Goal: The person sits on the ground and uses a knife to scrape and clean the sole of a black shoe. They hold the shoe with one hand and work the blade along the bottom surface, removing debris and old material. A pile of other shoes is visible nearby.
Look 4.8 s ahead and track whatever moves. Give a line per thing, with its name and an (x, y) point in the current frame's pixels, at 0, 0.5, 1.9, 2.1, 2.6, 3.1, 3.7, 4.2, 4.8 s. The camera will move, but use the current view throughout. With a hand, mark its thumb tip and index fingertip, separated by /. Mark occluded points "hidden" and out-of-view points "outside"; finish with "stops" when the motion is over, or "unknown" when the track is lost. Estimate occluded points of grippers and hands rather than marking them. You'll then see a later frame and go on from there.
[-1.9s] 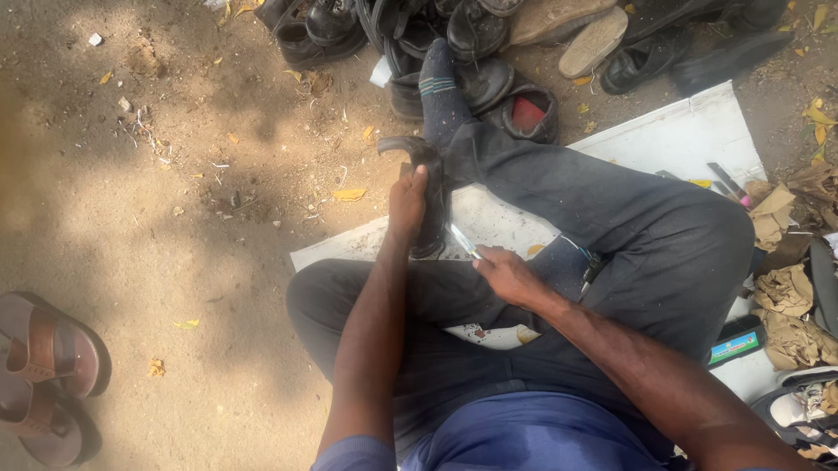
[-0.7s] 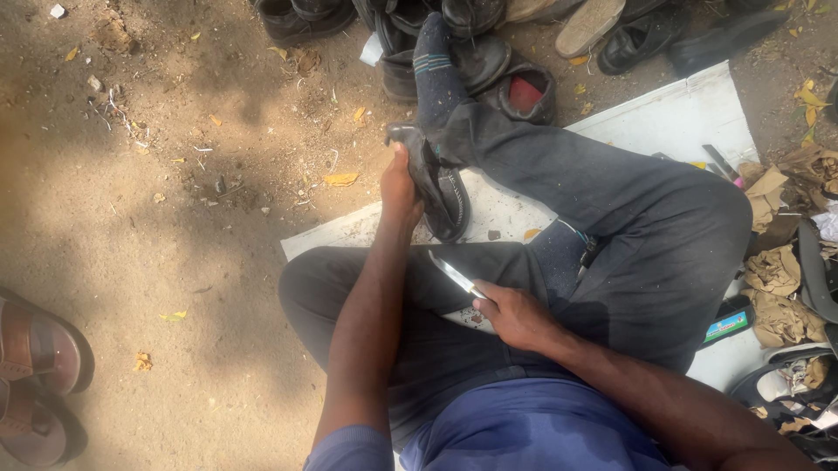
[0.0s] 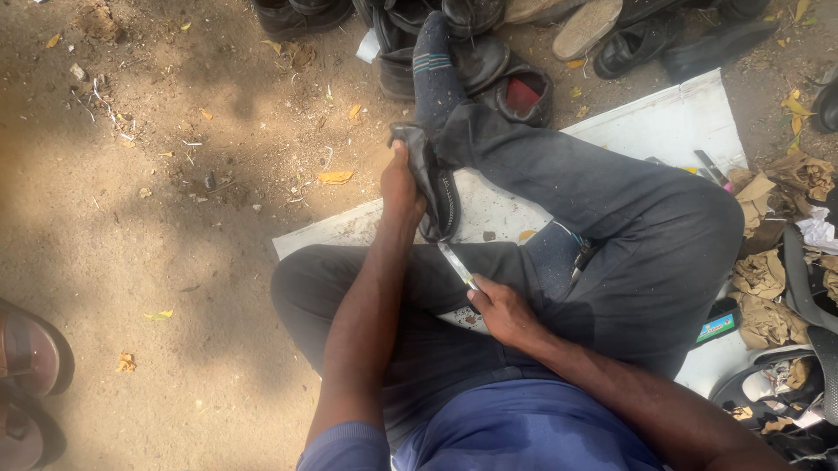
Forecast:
knife with a silver blade: (461, 270) (441, 256) (415, 187) (432, 217) (430, 245) (483, 244) (505, 197) (488, 185) (503, 155)
black shoe with white-stitched sole: (436, 191) (443, 194) (425, 194) (429, 197) (428, 193) (429, 192) (430, 192) (430, 192) (435, 220)
black leather shoe upper: hidden hidden hidden hidden (349, 200) (361, 229) (291, 246) hidden hidden
left hand: (395, 143)/(417, 139) (382, 157)/(405, 151) (406, 175)/(396, 182) (402, 172)/(392, 184) (379, 187)/(370, 196) (402, 236)/(401, 241) (257, 260)/(264, 259) (573, 218)/(563, 195) (411, 231)/(397, 250)
right hand: (470, 290)/(468, 282) (429, 267)/(431, 266) (422, 198)/(421, 186) (444, 238)/(441, 229) (438, 258)/(431, 240) (510, 254)/(488, 239) (507, 209)/(498, 190) (500, 215)/(503, 190) (515, 188)/(515, 164)

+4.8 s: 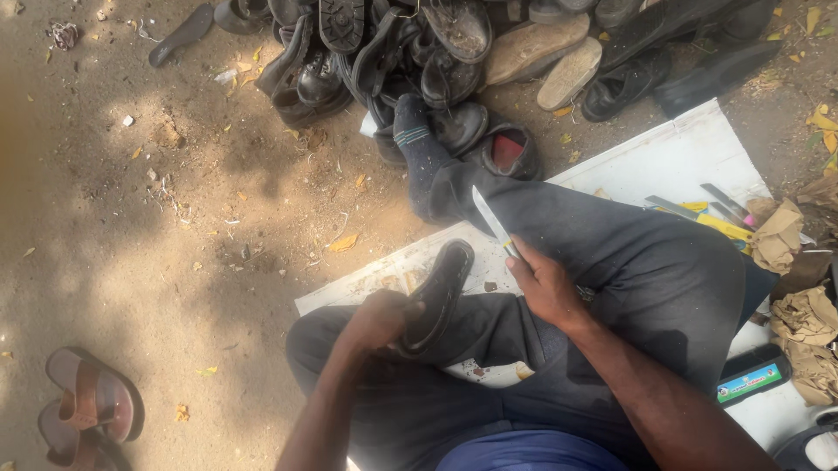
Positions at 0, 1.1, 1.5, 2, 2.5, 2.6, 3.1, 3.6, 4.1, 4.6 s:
knife with a silver blade: (499, 229) (476, 226) (483, 237) (469, 256) (468, 256) (468, 256) (469, 256) (460, 265) (423, 246) (425, 245)
small black sandal with strap: hidden (385, 227) (410, 250) (412, 255) (414, 248) (416, 247) (407, 233) (419, 235) (415, 243) (416, 245)
left hand: (418, 305)/(407, 323) (395, 240)/(400, 238) (399, 244)/(400, 245) (393, 244)/(392, 235) (410, 239)/(403, 237) (408, 232)/(401, 235) (389, 218)/(388, 229) (422, 237)/(411, 237) (412, 250)/(418, 245) (412, 248)/(422, 245)
right hand: (511, 260)/(513, 236) (486, 252)/(483, 229) (494, 260)/(491, 235) (484, 281)/(482, 253) (484, 284)/(481, 257) (484, 284)/(481, 257) (482, 287)/(480, 260) (471, 285)/(471, 263) (434, 266)/(437, 245) (445, 276)/(443, 248)

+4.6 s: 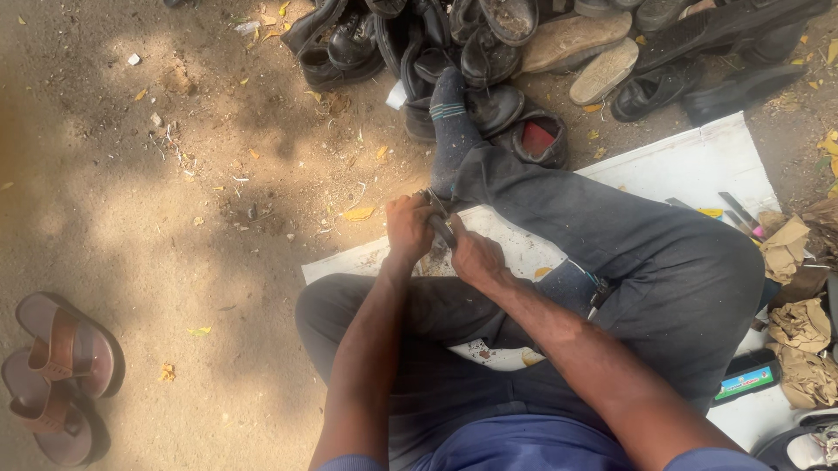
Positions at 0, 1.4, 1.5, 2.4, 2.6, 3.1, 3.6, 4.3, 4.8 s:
knife with a silver blade: (444, 213) (441, 249) (439, 241) (489, 254) (488, 254) (486, 251) (477, 252) (472, 269) (472, 249)
small black sandal with strap: (435, 212) (427, 210) (428, 211) (446, 213) (446, 212) (444, 204) (454, 209) (453, 218) (461, 224)
left hand: (431, 215)/(441, 213) (423, 195)/(430, 201) (427, 199)/(436, 202) (437, 227)/(436, 208) (438, 220)/(440, 205) (437, 205)/(436, 201) (449, 197)/(448, 198) (439, 199)/(446, 204) (441, 201)/(450, 202)
right hand: (461, 246)/(461, 218) (441, 265)/(444, 258) (441, 256)/(441, 258) (493, 274)/(494, 266) (491, 273)/(491, 272) (490, 269)/(486, 267) (486, 269)/(483, 258) (477, 291)/(478, 272) (467, 256)/(469, 246)

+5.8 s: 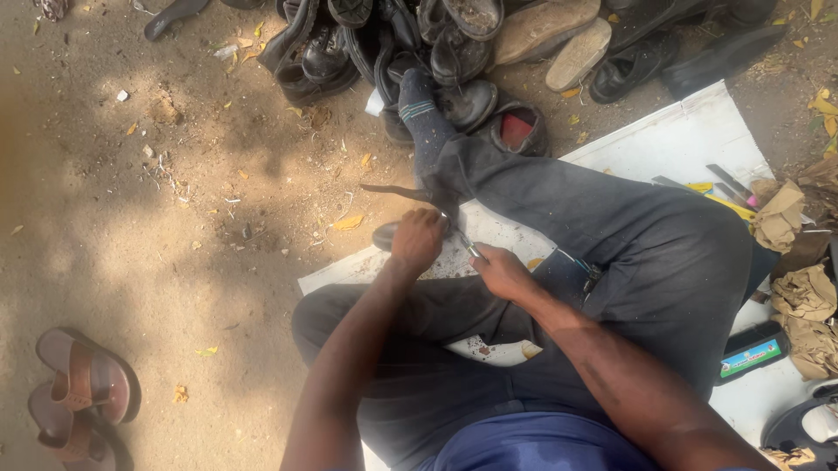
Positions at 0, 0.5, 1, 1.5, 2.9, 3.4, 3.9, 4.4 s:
knife with a silver blade: (466, 242) (456, 242) (447, 238) (439, 244) (454, 228) (457, 256) (448, 273) (441, 223)
small black sandal with strap: (422, 229) (416, 219) (417, 221) (416, 221) (425, 213) (435, 214) (431, 220) (425, 211)
left hand: (443, 227)/(444, 221) (429, 204)/(427, 203) (416, 204)/(421, 203) (396, 201)/(401, 203) (436, 218)/(437, 227) (434, 216)/(440, 218) (433, 215)/(433, 218) (417, 211)/(404, 204)
right hand: (469, 257)/(474, 262) (460, 257)/(461, 250) (452, 253)/(455, 248) (442, 257)/(445, 252) (459, 238)/(461, 239) (457, 266)/(459, 265) (446, 281)/(450, 286) (447, 241)/(450, 217)

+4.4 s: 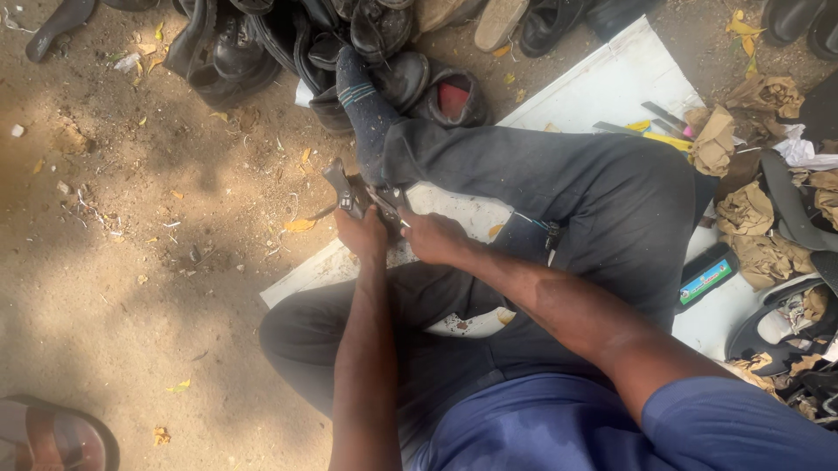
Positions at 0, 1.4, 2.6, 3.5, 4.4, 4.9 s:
knife with a silver blade: (395, 216) (371, 212) (420, 235) hidden (398, 230) (404, 221)
small black sandal with strap: (377, 207) (368, 207) (367, 221) (380, 220) (371, 216) (375, 212)
left hand: (369, 209)/(355, 205) (353, 220)/(358, 219) (338, 235)/(340, 220) (431, 204)/(425, 183) (319, 229)/(333, 241) (417, 207)/(390, 193)
right hand: (405, 233)/(403, 208) (382, 223)/(385, 224) (439, 241)/(429, 229) (450, 263)/(438, 246) (417, 245)/(410, 234) (419, 248)/(408, 237)

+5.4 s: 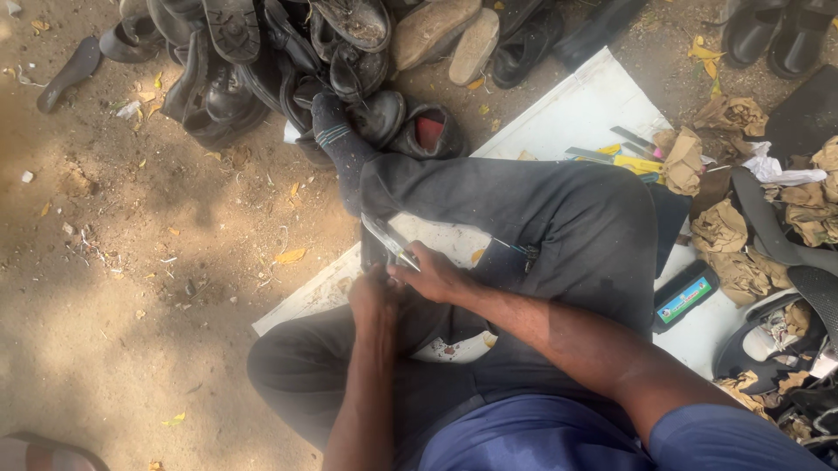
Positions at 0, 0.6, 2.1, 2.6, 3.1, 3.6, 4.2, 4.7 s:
knife with a silver blade: (397, 250) (407, 251) (395, 245) (414, 267) (382, 279) (349, 254) (357, 261) (380, 278)
small black sandal with strap: (376, 251) (404, 297) hidden hidden hidden hidden hidden hidden
dusty black leather shoe: hidden hidden (292, 225) (305, 231) (327, 247) (326, 241) (327, 246) (334, 244)
left hand: (375, 265)/(383, 268) (386, 285)/(395, 287) (326, 291)/(314, 280) (320, 236)/(309, 239) (342, 237)/(342, 239) (336, 266)/(335, 263) (336, 262)/(338, 261) (338, 260)/(338, 256)
right hand: (393, 272)/(406, 258) (417, 281)/(420, 258) (404, 272)/(412, 252) (420, 291)/(428, 273) (395, 300)/(401, 283) (367, 265)/(372, 255) (377, 276)/(383, 270) (397, 288)/(404, 284)

